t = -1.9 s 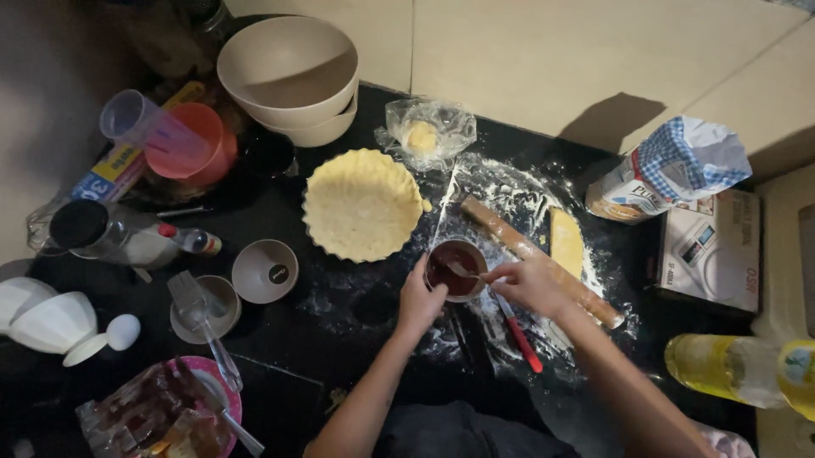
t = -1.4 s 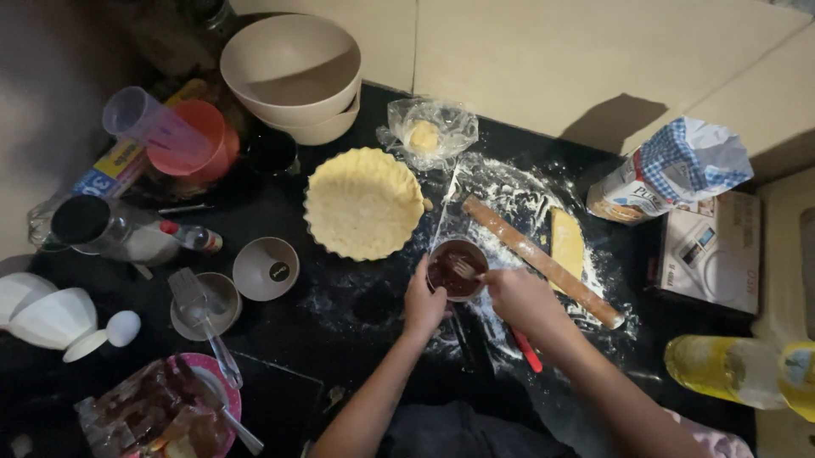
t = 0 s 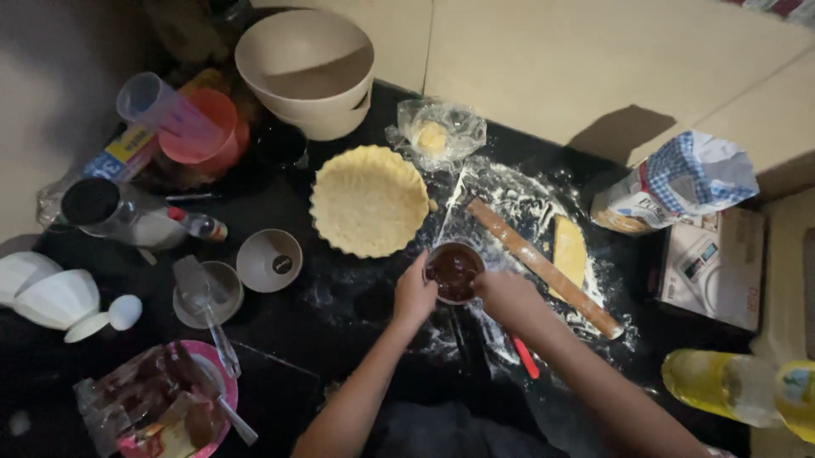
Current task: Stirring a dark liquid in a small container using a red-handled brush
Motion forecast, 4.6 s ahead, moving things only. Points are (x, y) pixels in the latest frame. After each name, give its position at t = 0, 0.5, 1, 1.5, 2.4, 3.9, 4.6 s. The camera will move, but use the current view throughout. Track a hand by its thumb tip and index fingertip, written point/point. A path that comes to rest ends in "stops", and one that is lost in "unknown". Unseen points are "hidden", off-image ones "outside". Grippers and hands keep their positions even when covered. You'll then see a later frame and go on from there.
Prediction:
red-handled fork: (476, 284) (475, 286) (477, 282) (481, 268) (488, 259) (488, 267) (489, 266)
left hand: (431, 280)/(425, 248) (436, 290)/(424, 261) (435, 291)/(423, 261) (427, 276)/(425, 260) (429, 287)/(425, 268) (447, 255)/(446, 233) (430, 286)/(424, 256)
right hand: (479, 295)/(473, 296) (474, 294)/(468, 296) (481, 293)/(475, 295) (497, 282)/(493, 266) (492, 253)/(490, 257) (488, 270)/(485, 266) (493, 266)/(495, 262)

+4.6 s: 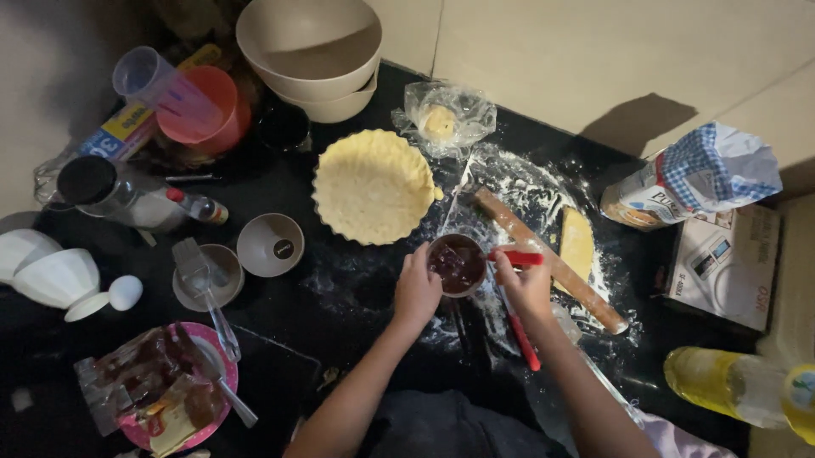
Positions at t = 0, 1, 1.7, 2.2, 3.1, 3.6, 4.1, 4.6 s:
left hand: (432, 275)/(426, 244) (484, 209)/(483, 210) (431, 237)/(443, 227) (432, 247)/(437, 228) (427, 250)/(435, 230) (430, 257)/(437, 232) stops

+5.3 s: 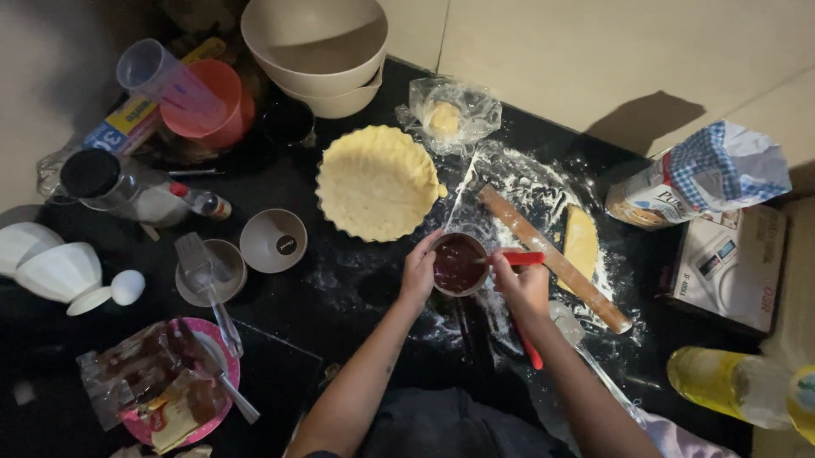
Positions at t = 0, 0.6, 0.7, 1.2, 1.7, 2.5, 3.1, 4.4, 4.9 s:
red-handled fork: (494, 260) (494, 260) (494, 255) (495, 254) (502, 253) (497, 256) (510, 257) (501, 248) (497, 256)
right hand: (500, 255)/(496, 258) (496, 257)/(497, 255) (502, 252)/(497, 253) (501, 249)/(498, 254) (510, 247)/(504, 251) (498, 253)/(496, 254) (512, 247)/(511, 263) (511, 241)/(510, 245) (501, 247)/(498, 255)

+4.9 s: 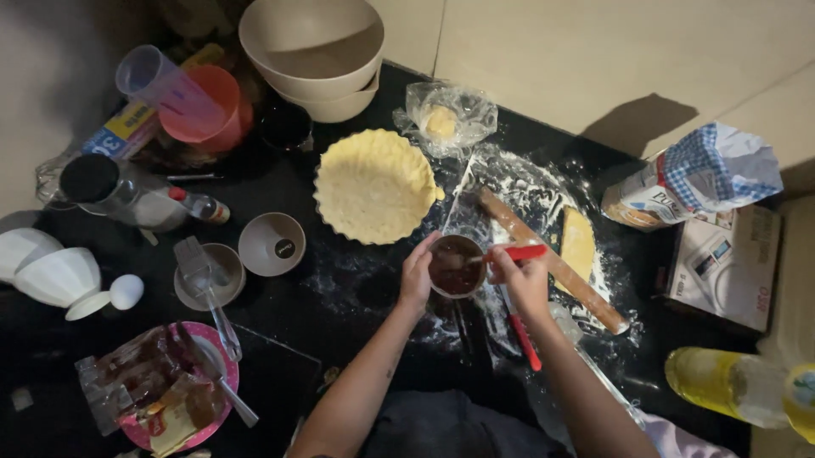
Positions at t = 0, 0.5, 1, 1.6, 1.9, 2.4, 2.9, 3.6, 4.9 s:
right hand: (497, 248)/(494, 256) (500, 254)/(499, 263) (504, 252)/(503, 260) (504, 252)/(502, 258) (493, 252)/(493, 252) (498, 246)/(495, 246) (515, 247)/(512, 254) (485, 248)/(502, 269) (499, 244)/(496, 255)

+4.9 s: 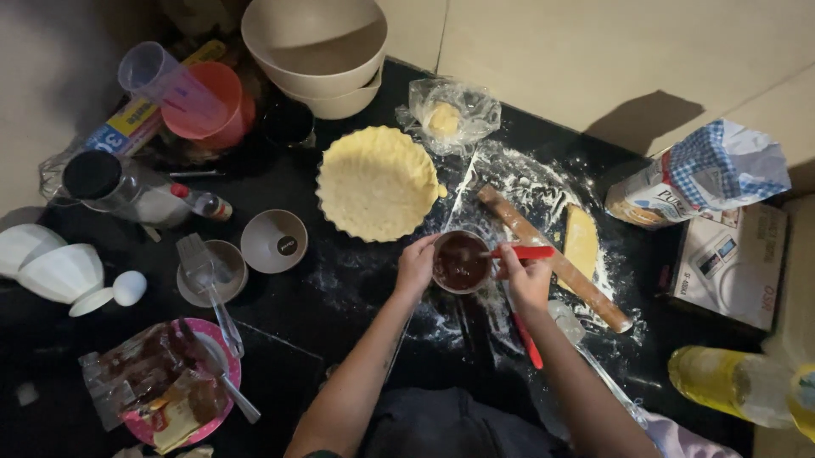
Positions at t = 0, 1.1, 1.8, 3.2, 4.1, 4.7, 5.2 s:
red-handled fork: (498, 253) (487, 263) (478, 276) (481, 275) (476, 272) (478, 278) (487, 267)
left hand: (433, 245)/(441, 233) (428, 260)/(426, 238) (473, 293)/(432, 220) stops
right hand: (503, 243)/(500, 253) (500, 281)/(487, 264) (473, 284)/(467, 275) (475, 282)/(471, 278) (471, 282)/(468, 277) (472, 284)/(468, 282) (482, 277)/(480, 274)

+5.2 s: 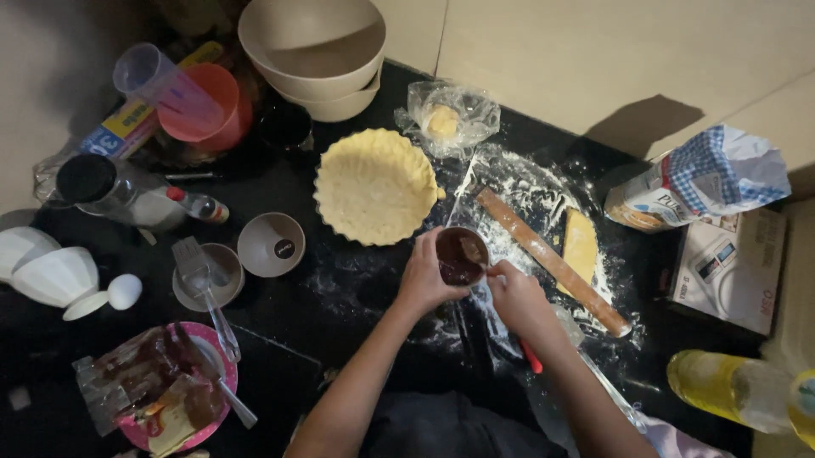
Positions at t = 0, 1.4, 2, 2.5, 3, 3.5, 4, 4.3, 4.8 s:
red-handled fork: (486, 270) (482, 280) (474, 278) (475, 282) (481, 266) (490, 263) (486, 277) (483, 260) (483, 263)
right hand: (482, 280)/(479, 277) (477, 283)/(474, 281) (464, 286)/(461, 284) (470, 294)/(471, 292) (483, 281)/(481, 279) (502, 271)/(500, 276) (499, 279)/(495, 280) (488, 272)/(484, 268) (475, 271)/(476, 270)

